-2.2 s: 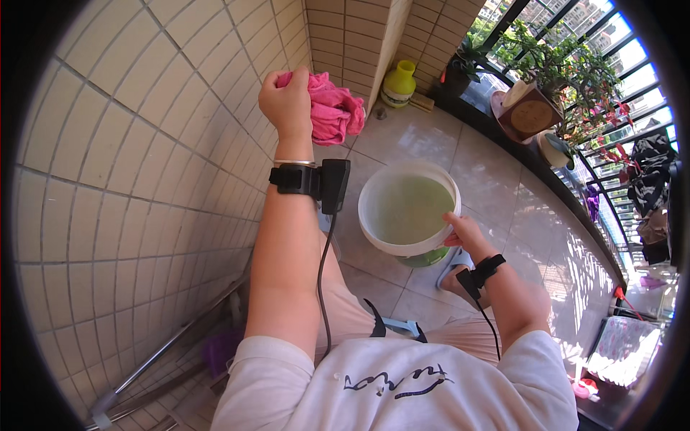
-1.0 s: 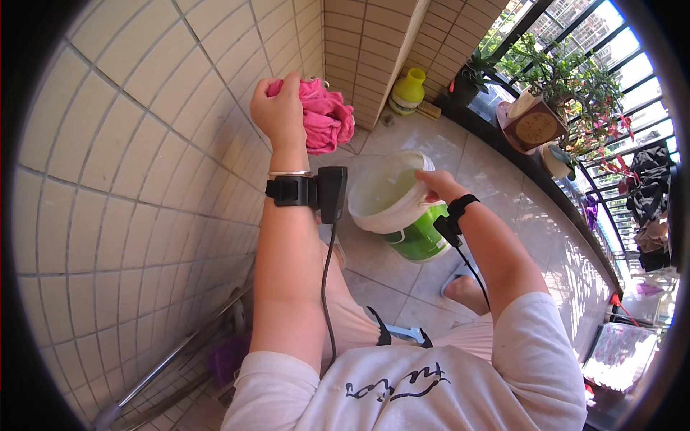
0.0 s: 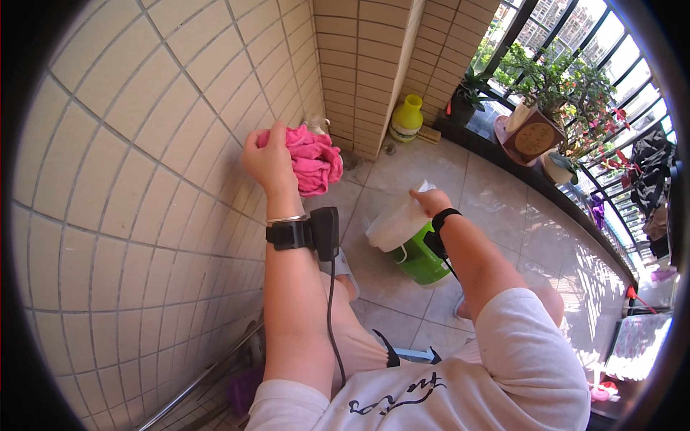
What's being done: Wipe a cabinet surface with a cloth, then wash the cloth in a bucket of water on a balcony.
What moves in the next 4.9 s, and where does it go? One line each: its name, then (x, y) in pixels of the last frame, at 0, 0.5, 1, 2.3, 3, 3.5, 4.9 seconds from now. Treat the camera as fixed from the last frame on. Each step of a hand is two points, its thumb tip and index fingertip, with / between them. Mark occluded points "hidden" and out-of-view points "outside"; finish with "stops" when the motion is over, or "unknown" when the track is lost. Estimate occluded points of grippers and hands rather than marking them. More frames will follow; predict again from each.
pink cloth: (312, 158) (318, 157) (321, 156) (314, 158) (347, 188) (357, 196) (357, 196)
white and green plastic bucket: (409, 234) (409, 238) (439, 221) (395, 197) (340, 183) stops
left hand: (279, 122)/(276, 133) (285, 121)/(281, 129) (287, 118)/(286, 130) (283, 122)/(282, 134) (332, 158)/(328, 160) (321, 126)/(317, 127) (315, 118)/(303, 123)
right hand: (412, 194)/(425, 204) (405, 205)/(420, 213) (427, 216)/(444, 216) (415, 197)/(423, 197) (379, 200)/(386, 190) (364, 203)/(382, 191) (358, 202)/(376, 189)

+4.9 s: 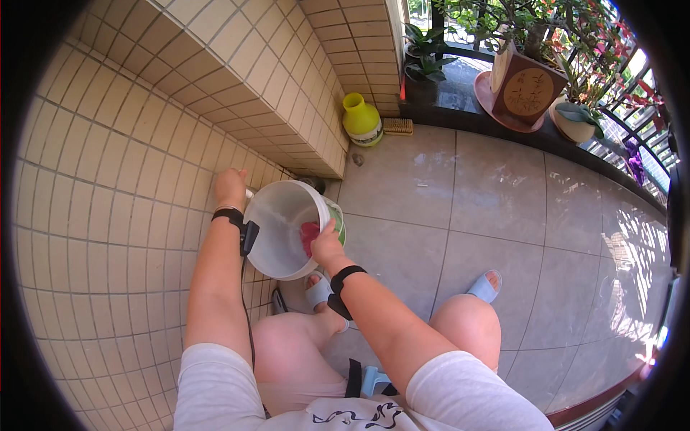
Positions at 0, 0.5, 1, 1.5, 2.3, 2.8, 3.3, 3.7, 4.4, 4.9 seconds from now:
pink cloth: (309, 236) (309, 236) (313, 234) (315, 229) (317, 227) (294, 245) (267, 235) (301, 242) (296, 247) (309, 240)
left hand: (245, 171)/(237, 179) (244, 177)/(239, 179) (306, 235)/(307, 231) (320, 259)/(322, 256) (324, 260)/(328, 256) (279, 233)/(273, 235) (240, 209)/(248, 205) (293, 208)/(299, 212) (291, 234)/(294, 233) (332, 244)/(338, 245)
right hand: (315, 241)/(336, 219) (315, 242)/(335, 219) (319, 243)/(338, 219) (318, 246)/(339, 222) (320, 245)/(340, 221) (319, 235)/(331, 209) (288, 200)/(280, 217) (295, 209)/(288, 214) (321, 232)/(317, 207) (319, 245)/(315, 219)

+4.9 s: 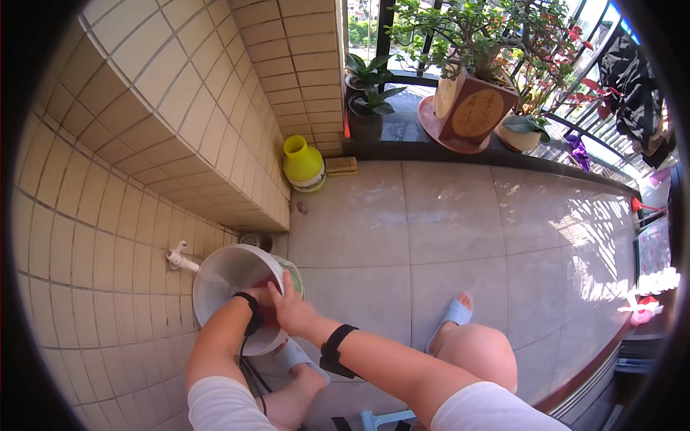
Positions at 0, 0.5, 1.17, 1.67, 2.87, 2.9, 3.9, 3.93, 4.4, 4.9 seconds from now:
pink cloth: (268, 305) (267, 324) (228, 296) (263, 295) (226, 301) (225, 301) (228, 299) (227, 300) (256, 320) (260, 322)
left hand: (294, 304)/(299, 303) (277, 323)/(285, 329) (210, 323)/(200, 288) (227, 273)/(253, 267) (189, 289)/(190, 287) (188, 290)/(187, 287) (212, 301)/(214, 286) (203, 298)/(203, 283) (240, 323)/(236, 312) (282, 314)/(288, 312)
right hand: (282, 310)/(272, 283) (278, 310)/(270, 285) (264, 268)/(251, 274) (264, 275)/(257, 270) (245, 290)/(261, 278) (245, 291)/(261, 278) (227, 283)/(223, 269) (231, 278)/(226, 263) (277, 299)/(264, 289) (267, 311)/(263, 305)

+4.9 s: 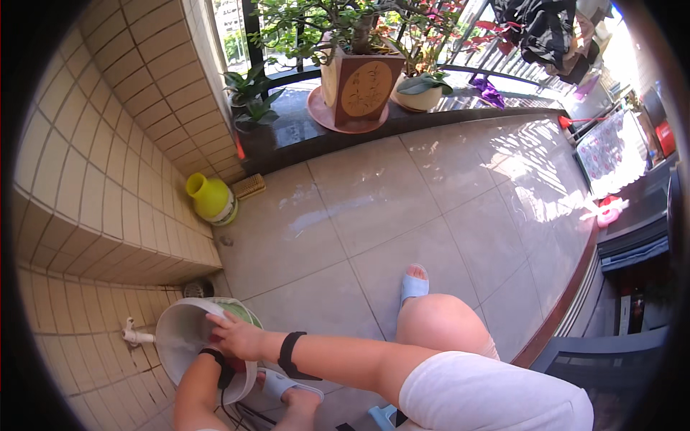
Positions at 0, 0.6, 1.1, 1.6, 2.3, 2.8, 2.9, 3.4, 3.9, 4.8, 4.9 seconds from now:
pink cloth: (234, 363) (226, 373) (156, 359) (181, 343) (162, 357) (169, 370) (159, 377) (228, 333) (235, 343) (194, 372) (200, 368)
left hand: (250, 348)/(255, 343) (234, 368)/(238, 361) (165, 389)/(140, 353) (213, 364)/(182, 339) (197, 360)/(190, 347) (133, 372)/(120, 356) (117, 369)/(107, 355) (233, 350)/(230, 342) (251, 362)/(250, 357) (154, 376)/(169, 359) (158, 371)/(172, 359)
right hand: (230, 353)/(225, 348) (230, 351)/(217, 344) (184, 349)/(175, 332) (169, 340)/(162, 335) (171, 356)/(159, 348) (179, 362)/(157, 331) (200, 366)/(178, 337) (231, 322)/(229, 321) (238, 321)/(229, 311) (181, 359)/(178, 358) (191, 350)/(187, 342)

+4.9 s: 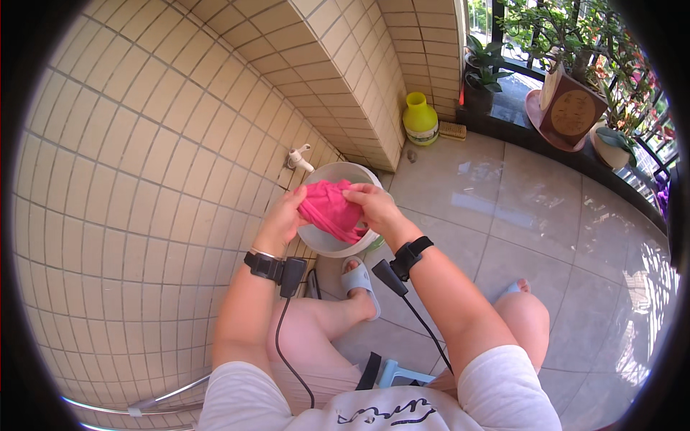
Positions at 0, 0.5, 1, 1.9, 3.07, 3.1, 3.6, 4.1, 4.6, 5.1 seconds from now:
pink cloth: (332, 209) (351, 213) (341, 214) (326, 202) (409, 261) (409, 261) (448, 292) (451, 301) (459, 297) (447, 289)
white and green plastic bucket: (340, 211) (340, 211) (340, 211) (340, 211) (404, 253) (409, 257) (448, 291) stops
left hand: (301, 186)/(318, 189) (336, 213)/(342, 221) (320, 190)/(332, 188) (291, 191)/(296, 188) (359, 179)/(362, 170) (377, 192)/(380, 183) (453, 286)/(467, 270) (451, 302)/(452, 295) (460, 278)/(455, 279) (409, 256)/(411, 266)
right hand: (342, 190)/(340, 186) (347, 192)/(343, 178) (343, 193)/(336, 210) (352, 186)/(353, 176) (437, 298)/(439, 293) (443, 300)/(444, 297) (465, 328)/(461, 322) (471, 274)/(468, 282) (459, 269)/(449, 265) (471, 283)/(477, 279)

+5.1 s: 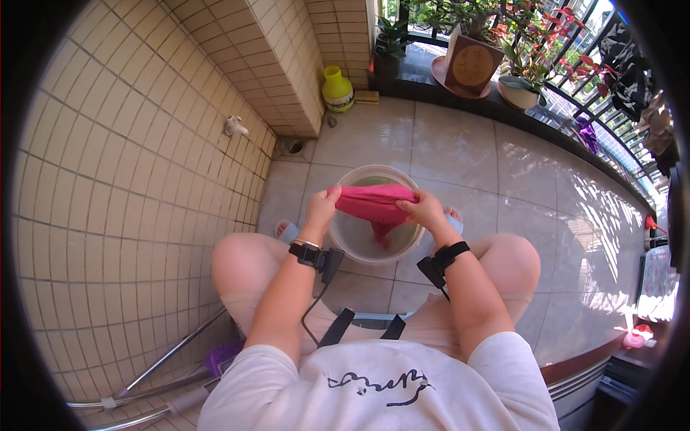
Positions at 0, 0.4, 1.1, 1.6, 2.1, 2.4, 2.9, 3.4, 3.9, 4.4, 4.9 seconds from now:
pink cloth: (375, 206) (377, 185) (377, 218) (395, 224) (383, 195) (375, 199) (364, 207) (372, 192) (381, 189) (363, 171) (364, 190)
left hand: (337, 187)/(341, 198) (348, 167)/(351, 171) (387, 240)/(387, 233) (382, 228)/(384, 224) (379, 208)/(378, 192) (346, 171)/(353, 166) (369, 220)/(368, 218) (369, 192)/(379, 190) (363, 204)/(360, 190) (346, 168)/(349, 155) (332, 199)/(346, 188)
right hand: (396, 200)/(402, 200) (411, 182)/(422, 173) (419, 200)/(422, 196) (399, 216)/(394, 196) (388, 181)/(384, 168) (404, 187)/(410, 179) (399, 204)/(403, 199) (381, 225)/(376, 195) (372, 174)/(375, 161) (390, 162)/(378, 167) (378, 154)/(377, 152)

